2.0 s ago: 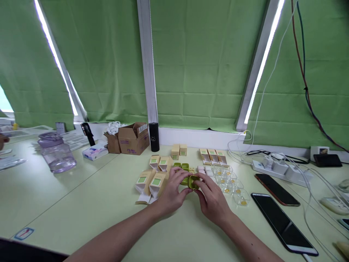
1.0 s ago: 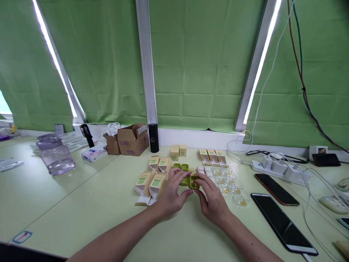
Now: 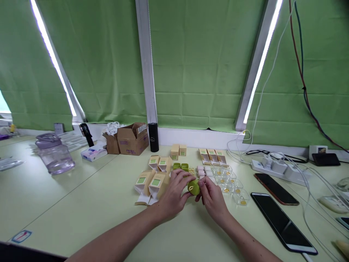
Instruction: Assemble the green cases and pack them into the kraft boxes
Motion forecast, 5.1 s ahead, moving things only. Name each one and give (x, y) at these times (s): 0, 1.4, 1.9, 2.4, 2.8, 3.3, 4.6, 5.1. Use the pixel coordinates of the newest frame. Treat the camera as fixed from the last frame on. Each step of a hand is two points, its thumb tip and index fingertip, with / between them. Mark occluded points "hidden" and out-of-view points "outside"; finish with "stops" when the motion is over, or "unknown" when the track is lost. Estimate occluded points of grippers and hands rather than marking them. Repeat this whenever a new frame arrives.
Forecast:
green case lid: (194, 187) (184, 172) (185, 174) (188, 177) (187, 177) (188, 178) (192, 185) (194, 184)
pale pink insert: hidden (211, 187) (201, 178) (201, 180) (203, 181) (200, 179) (198, 184) (198, 184)
left hand: (190, 192)/(197, 179) (187, 181)/(185, 167) (189, 183)/(185, 168) (192, 187)/(188, 172) (191, 187)/(188, 172) (190, 188)/(189, 173) (192, 194)/(193, 179) (197, 191)/(193, 179)
right hand: (199, 180)/(198, 189) (219, 188)/(214, 185) (204, 178)/(201, 177) (202, 182)/(202, 176) (199, 184)/(200, 177) (199, 180)/(198, 177) (196, 181)/(195, 187) (197, 180)/(198, 188)

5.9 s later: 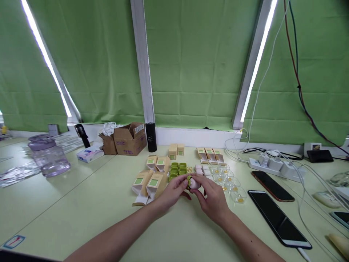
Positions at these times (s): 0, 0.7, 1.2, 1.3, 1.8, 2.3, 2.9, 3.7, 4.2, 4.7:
green case lid: (189, 182) (188, 181) (187, 181) (187, 181) (187, 181) (187, 182) (187, 182) (187, 182) (189, 180) (194, 176)
pale pink insert: (194, 183) (191, 184) (190, 184) (190, 184) (189, 184) (189, 184) (189, 183) (189, 183) (190, 183) (198, 173)
left hand: (191, 181)/(196, 177) (190, 182)/(192, 173) (190, 181)/(191, 173) (190, 182)/(191, 173) (189, 182)/(191, 173) (194, 185)/(193, 171) (193, 184)/(193, 173) (194, 184)/(193, 173) (194, 184)/(193, 171) (184, 172)/(184, 166)
right hand: (195, 189)/(190, 177) (194, 187)/(188, 176) (195, 188)/(188, 177) (195, 188)/(188, 178) (195, 188)/(186, 176) (195, 188)/(187, 176) (194, 187)/(186, 178) (194, 187)/(187, 178) (195, 188)/(191, 173) (196, 179)/(198, 171)

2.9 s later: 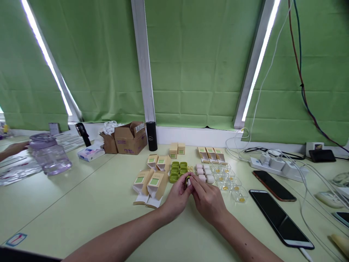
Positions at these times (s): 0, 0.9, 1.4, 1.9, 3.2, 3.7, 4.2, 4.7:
green case lid: (188, 181) (188, 181) (190, 180) (195, 176) (198, 178) (196, 176) (189, 170) (184, 167)
pale pink insert: (190, 183) (190, 182) (192, 182) (199, 172) (200, 172) (200, 171) (192, 173) (189, 169)
left hand: (195, 183)/(194, 172) (195, 183)/(194, 172) (195, 184)/(194, 170) (185, 172)/(185, 165) (195, 184)/(197, 168) (198, 183)/(196, 172) (190, 169)/(191, 177) (184, 165)/(187, 173)
right hand: (195, 187)/(187, 177) (195, 186)/(188, 177) (196, 187)/(192, 172) (198, 178)/(199, 170) (205, 174)/(200, 185) (204, 174)/(201, 186) (208, 169)/(207, 175) (242, 186)/(237, 182)

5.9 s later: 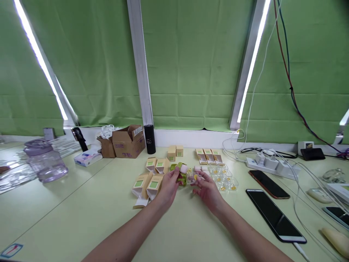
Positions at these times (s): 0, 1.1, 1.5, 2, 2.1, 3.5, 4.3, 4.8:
green case lid: (181, 167) (184, 170) (188, 173) (189, 174) (189, 174) (194, 176) (199, 175) (198, 176)
pale pink insert: (184, 169) (189, 174) (191, 176) (192, 177) (192, 177) hidden hidden hidden
left hand: (180, 167)/(183, 171) (185, 170)/(188, 176) (189, 172)/(188, 178) (192, 175)/(192, 176) (192, 176)/(192, 174) (197, 183)/(192, 173) (192, 181)/(191, 172) (194, 180)/(190, 170)
right hand: (196, 177)/(197, 173) (195, 182)/(197, 174) (196, 180)/(198, 173) (196, 180)/(198, 173) (196, 181)/(198, 173) (195, 180)/(196, 173) (204, 176)/(200, 172) (203, 177)/(203, 168)

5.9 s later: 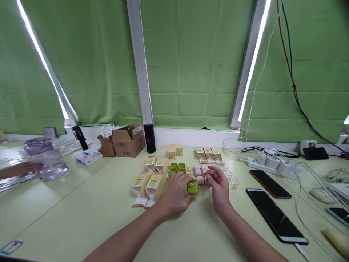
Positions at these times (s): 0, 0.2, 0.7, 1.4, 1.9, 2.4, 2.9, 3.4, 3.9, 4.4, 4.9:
clear plastic case base: (193, 194) (194, 199) stops
kraft box with green label: (201, 154) (201, 154) (201, 154) (201, 154) (201, 154) (201, 154) (192, 148) (200, 156) (202, 162) (198, 169) (187, 178)
left hand: (194, 198)/(196, 185) (195, 202)/(196, 190) (194, 204)/(195, 193) (192, 170)/(194, 166) (202, 164)/(202, 164) (207, 163)/(205, 161) (195, 154)/(197, 148) (191, 187)/(201, 179) (186, 178)/(189, 169) (190, 179)/(189, 162) (181, 181)/(185, 173)
right hand: (206, 174)/(209, 168) (205, 174)/(207, 170) (203, 174)/(205, 171) (203, 174)/(203, 177) (201, 174)/(202, 179) (203, 172)/(203, 179) (205, 170)/(204, 174) (209, 165)/(207, 165) (205, 169)/(206, 162) (199, 181)/(199, 166) (202, 180)/(202, 167)

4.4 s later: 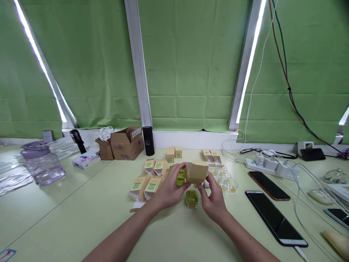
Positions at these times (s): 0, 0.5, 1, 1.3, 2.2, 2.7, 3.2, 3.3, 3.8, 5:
kraft box with green label: (196, 172) (186, 182) (180, 179) (175, 164) (185, 173) (189, 173) (187, 176) (187, 176) (188, 176) (192, 175)
left hand: (189, 182)/(188, 165) (180, 184)/(184, 177) (184, 187)/(178, 169) (176, 173)/(170, 161) (180, 175)/(177, 170) (183, 181)/(181, 167) (184, 182)/(185, 170) (184, 181)/(185, 169) (184, 181)/(186, 171) (194, 205)/(189, 168)
right hand: (198, 183)/(198, 169) (201, 183)/(201, 170) (201, 183)/(200, 172) (201, 183)/(200, 172) (197, 186)/(190, 175) (199, 182)/(195, 171) (196, 185)/(192, 172) (196, 186)/(192, 173) (196, 186)/(193, 173) (199, 181)/(198, 170)

